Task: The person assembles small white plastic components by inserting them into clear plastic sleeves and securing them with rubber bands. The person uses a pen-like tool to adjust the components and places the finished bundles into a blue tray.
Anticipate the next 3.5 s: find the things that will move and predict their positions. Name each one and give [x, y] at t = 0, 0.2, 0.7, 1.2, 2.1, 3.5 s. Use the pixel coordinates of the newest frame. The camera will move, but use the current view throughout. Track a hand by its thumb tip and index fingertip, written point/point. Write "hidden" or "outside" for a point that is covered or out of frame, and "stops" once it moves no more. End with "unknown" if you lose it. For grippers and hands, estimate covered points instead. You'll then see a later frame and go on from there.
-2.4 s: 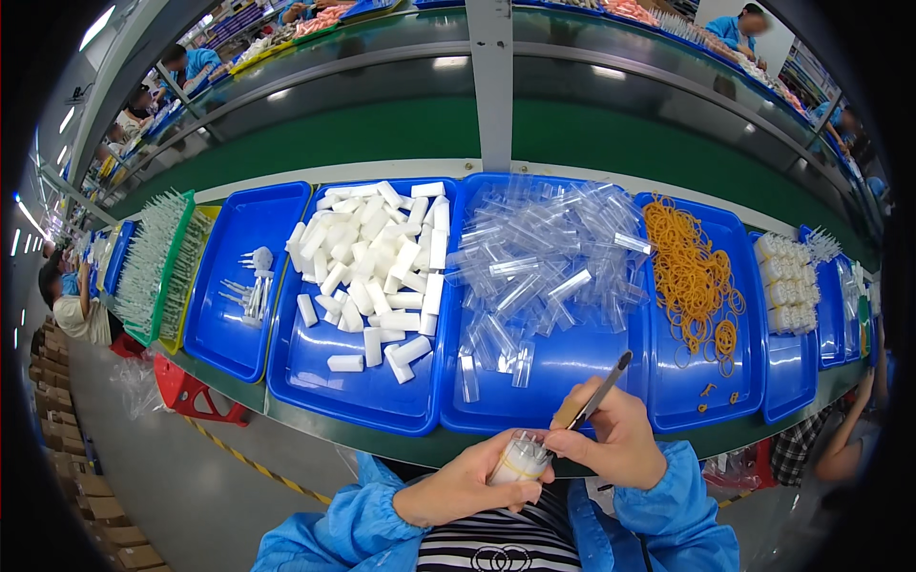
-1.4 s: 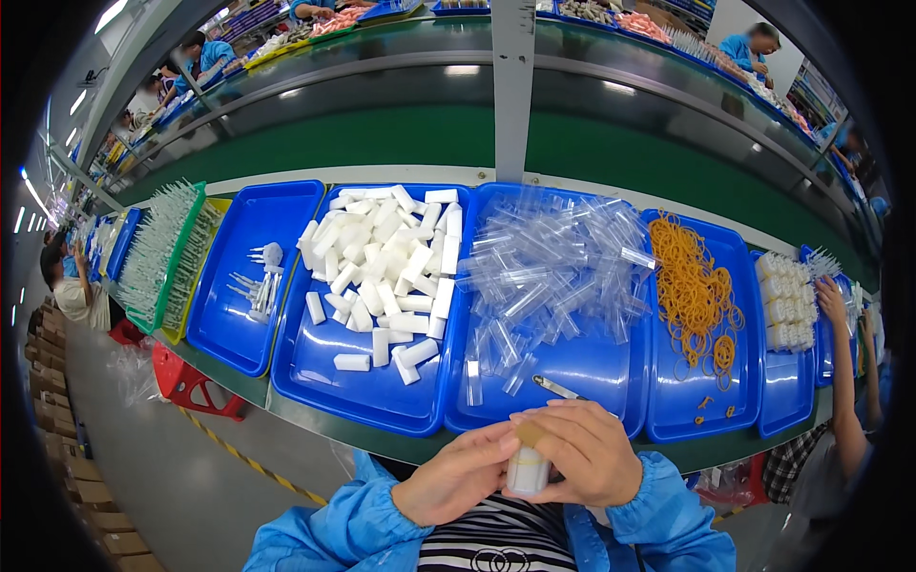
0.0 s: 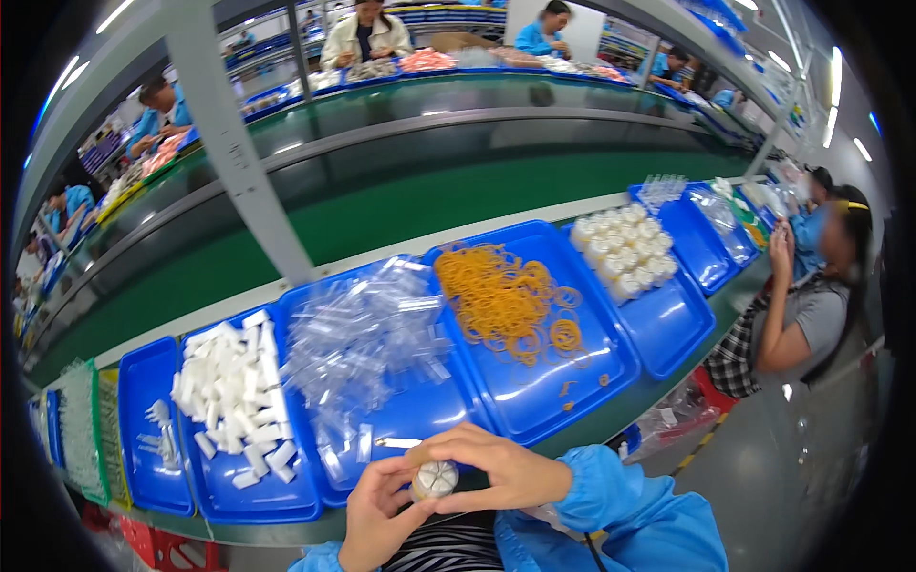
rubber-banded white bundle: [435, 479] [469, 463] [693, 280] hidden hidden hidden
white multi-pronged plastic base: hidden hidden hidden hidden [164, 456] [209, 481]
left hand: [432, 498]/[421, 461] [440, 500]/[414, 447] [380, 479]/[380, 460] [377, 488]/[374, 469] [177, 479]/[174, 467] [247, 499]/[217, 493]
right hand: [443, 511]/[414, 457] [484, 470]/[474, 427] [698, 273]/[709, 265] [716, 257]/[721, 245] [299, 469]/[282, 456] outside

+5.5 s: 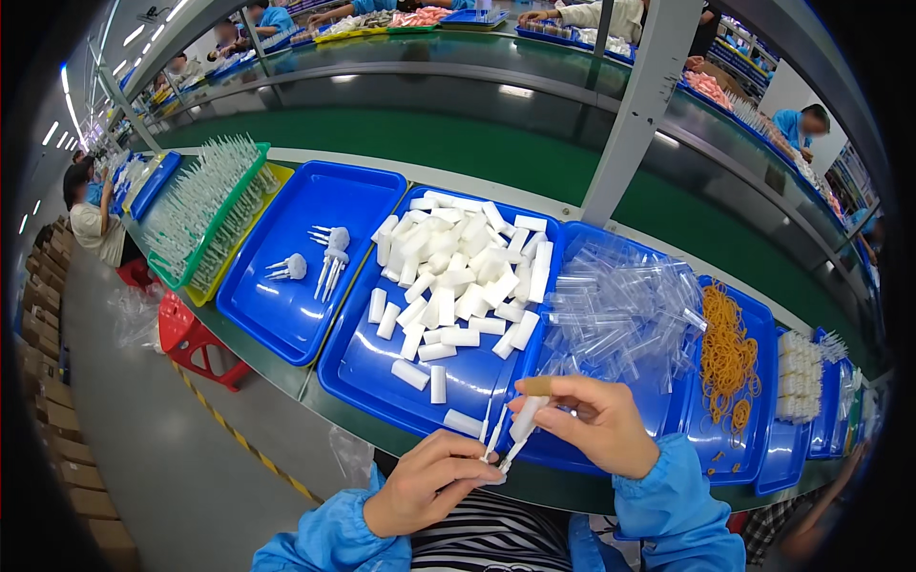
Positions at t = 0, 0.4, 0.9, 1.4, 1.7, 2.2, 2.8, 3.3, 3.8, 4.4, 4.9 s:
white multi-pronged plastic base: [497, 446] [498, 446] [467, 453] [392, 415] [430, 426] [457, 436] [394, 410] [458, 441] [442, 445] [357, 404] [391, 416]
white plastic segment: [525, 418] [532, 406] [476, 450] [405, 402] [445, 418] hidden hidden hidden hidden hidden hidden
white plastic segment: [438, 385] [438, 385] [438, 385] [462, 371] [475, 363] [464, 424] hidden hidden hidden hidden hidden
white plastic segment: [464, 423] [464, 423] [464, 423] [464, 423] [464, 423] hidden hidden [461, 392] [457, 436] hidden hidden
white plastic segment: [409, 375] [409, 375] [409, 375] [409, 375] [409, 375] [409, 375] [409, 375] [409, 375] [409, 375] [420, 384] [425, 390]
left hand: [487, 483]/[502, 470] [489, 480]/[503, 467] [455, 468]/[447, 458] [397, 439]/[388, 429] [425, 454]/[434, 442] [445, 459]/[449, 450] [399, 434]/[390, 425] [439, 470]/[465, 464] [430, 450]/[411, 433] [363, 425]/[350, 415] [398, 443]/[395, 431]
right hand: [537, 412]/[521, 389] [547, 394]/[540, 379] [494, 442]/[487, 411] [459, 397]/[455, 388] [484, 373]/[475, 348] [478, 427]/[482, 399] [468, 427]/[459, 409] [479, 378]/[471, 362] [464, 454]/[459, 416] [406, 374]/[388, 353] [463, 384]/[449, 362]

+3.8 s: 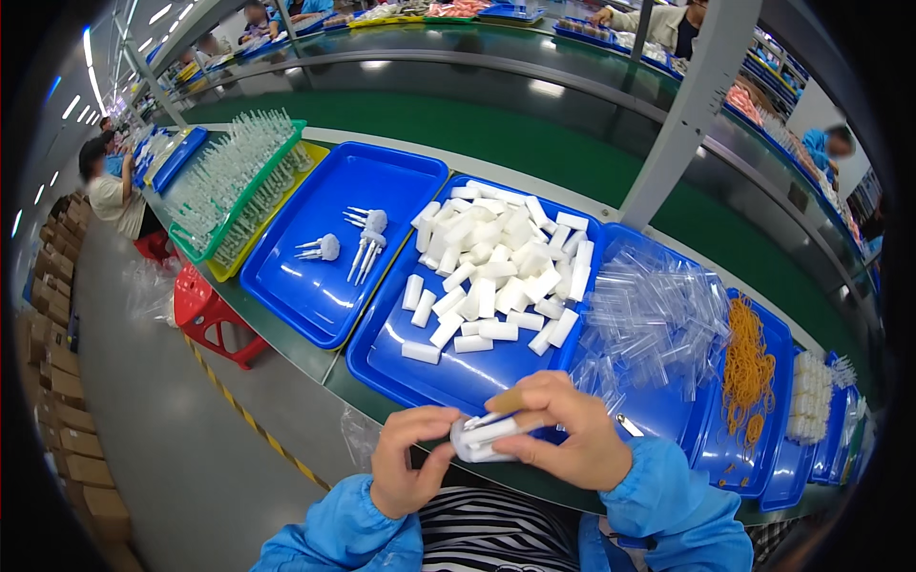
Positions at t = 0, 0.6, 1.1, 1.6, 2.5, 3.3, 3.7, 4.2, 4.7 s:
white multi-pronged plastic base: [475, 439] [388, 392] [424, 406] [503, 432] hidden hidden [507, 408] [540, 453] [531, 433]
white plastic segment: [419, 352] [454, 364] [481, 373] [520, 417] hidden hidden hidden hidden hidden
white plastic segment: hidden hidden hidden hidden hidden hidden [576, 290] [561, 423] [553, 416]
left hand: [459, 443]/[444, 425] [391, 414]/[382, 403] [427, 434]/[428, 422] [484, 468]/[513, 460] [412, 414]/[406, 400] [474, 405]/[482, 396] [491, 445]/[510, 440] [513, 490]/[550, 478] [511, 470]/[539, 457]
right hand: [498, 449]/[497, 409] [438, 364]/[421, 342] [497, 378]/[485, 354] [533, 413]/[534, 384] [425, 362]/[431, 360] [452, 298]/[458, 283] [576, 295]/[567, 258] [567, 413]/[563, 389] [549, 389]/[553, 380]

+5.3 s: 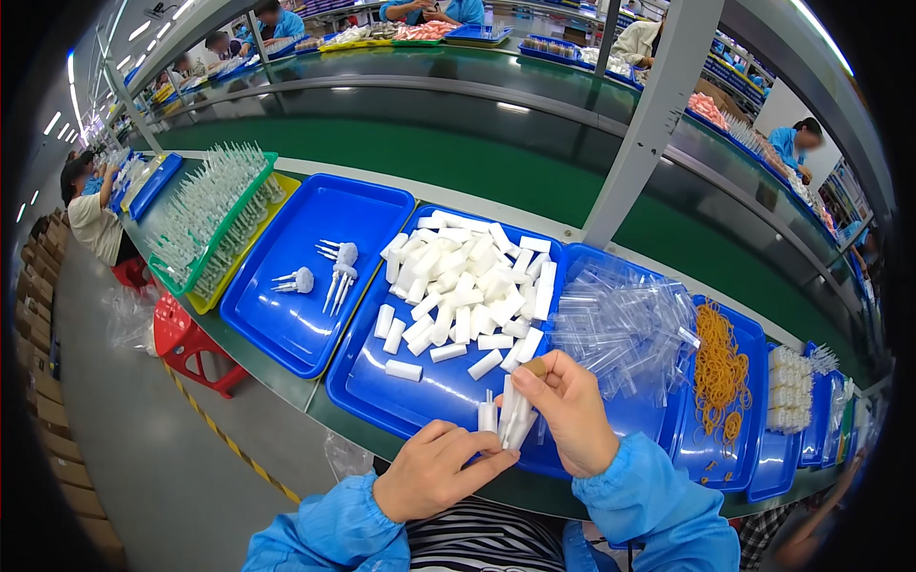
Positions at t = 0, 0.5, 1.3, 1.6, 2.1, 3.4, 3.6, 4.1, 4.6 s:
white multi-pronged plastic base: [504, 430] [502, 436] [507, 417] [520, 428] [535, 442] [527, 445] [547, 443] [550, 452] [477, 414]
white plastic segment: [515, 399] [512, 427] hidden hidden hidden hidden hidden hidden hidden
clear plastic sleeve: hidden hidden hidden hidden [602, 430] [565, 446] [578, 432] [566, 452] hidden
left hand: [483, 469]/[513, 453] [477, 469]/[503, 454] [495, 439]/[496, 406] [506, 439]/[509, 415] [528, 458]/[528, 436] [534, 465]/[535, 438] [530, 469]/[538, 435] [539, 480]/[534, 443] [472, 435]/[468, 402]
right hand: [517, 375]/[520, 378] [518, 433]/[523, 405] [578, 432]/[578, 412] [583, 444]/[572, 428] [600, 438]/[616, 408] [562, 450]/[578, 427] [585, 436]/[599, 410] [566, 475]/[580, 433] [559, 443]/[545, 424]

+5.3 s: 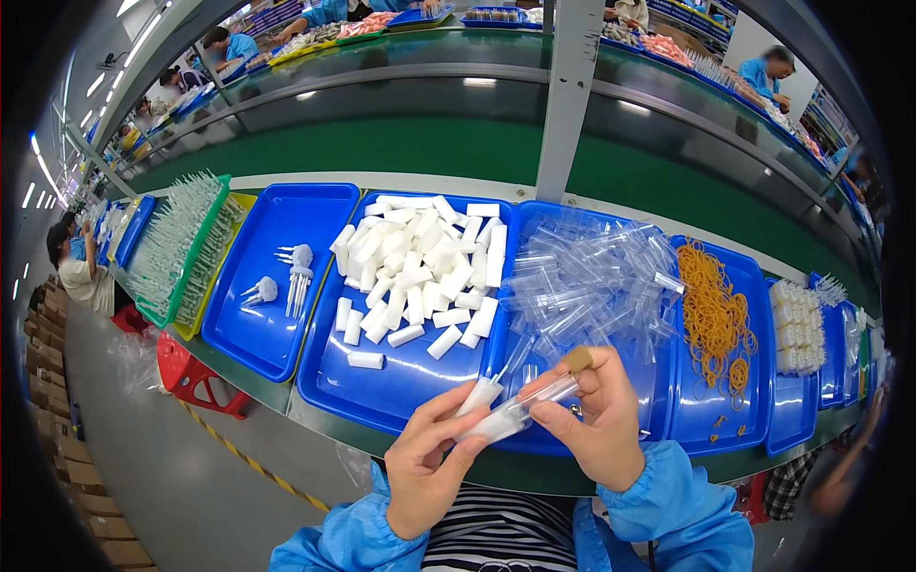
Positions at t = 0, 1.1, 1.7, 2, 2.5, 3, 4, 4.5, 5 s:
white multi-pronged plastic base: [485, 415] [494, 417] [510, 425] [509, 434] [458, 415] [482, 420] [493, 422] [498, 429] [500, 431]
clear plastic sleeve: [544, 398] [535, 406] [539, 432] [532, 437] hidden hidden hidden hidden hidden
clear plastic sleeve: hidden hidden hidden hidden hidden [547, 385] [529, 419] [538, 428] [549, 424]
left hand: [484, 440]/[484, 408] [494, 444]/[493, 409] [503, 461]/[482, 418] [498, 474]/[483, 424] [461, 442]/[454, 396] [488, 447]/[486, 417] [494, 444]/[492, 415] [502, 449]/[500, 423] [504, 449]/[501, 427]
right hand: [533, 410]/[558, 368] [531, 414]/[545, 383] [535, 448]/[544, 398] [531, 454]/[531, 415] [550, 407]/[531, 388] [543, 398]/[556, 356] [530, 423]/[542, 394] [541, 431]/[554, 403] [550, 427]/[568, 399]

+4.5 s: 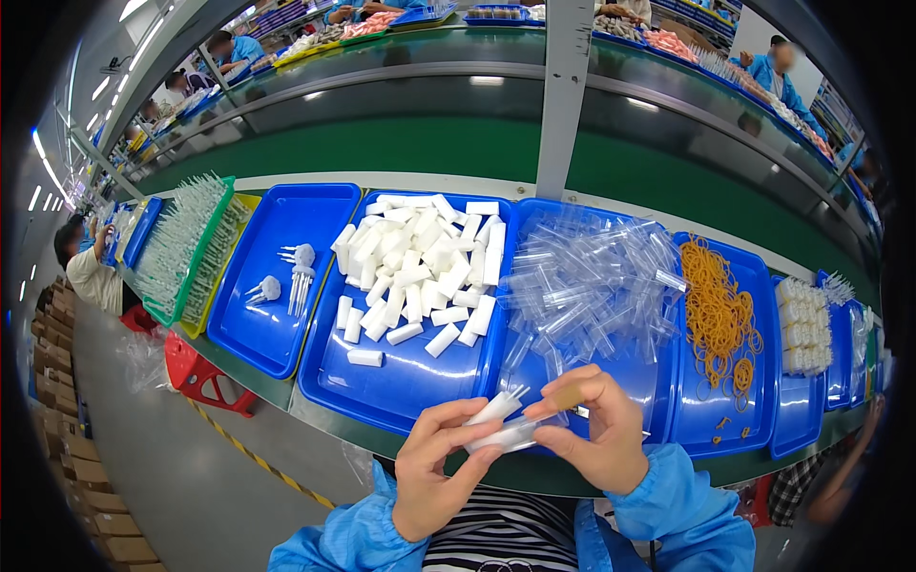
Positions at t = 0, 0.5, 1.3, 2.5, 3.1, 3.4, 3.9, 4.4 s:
white multi-pronged plastic base: [494, 428] [495, 430] [496, 430] [509, 442] [472, 415] [488, 418] [473, 413] [497, 424]
clear plastic sleeve: [532, 428] [545, 423] [537, 430] [526, 445] hidden hidden hidden hidden
clear plastic sleeve: hidden hidden hidden hidden hidden hidden [543, 383] [568, 386]
left hand: [497, 448]/[496, 421] [499, 448]/[496, 426] [504, 440]/[498, 421] [500, 465]/[501, 423] [475, 436]/[472, 406] [485, 442]/[487, 413] [476, 433]/[472, 407] [496, 446]/[499, 419]
right hand: [536, 430]/[549, 402] [545, 427]/[564, 399] [537, 436]/[561, 407] [539, 458]/[541, 420] [551, 405]/[565, 380] [573, 395]/[563, 374] [536, 402]/[543, 363] [568, 394]/[574, 338]

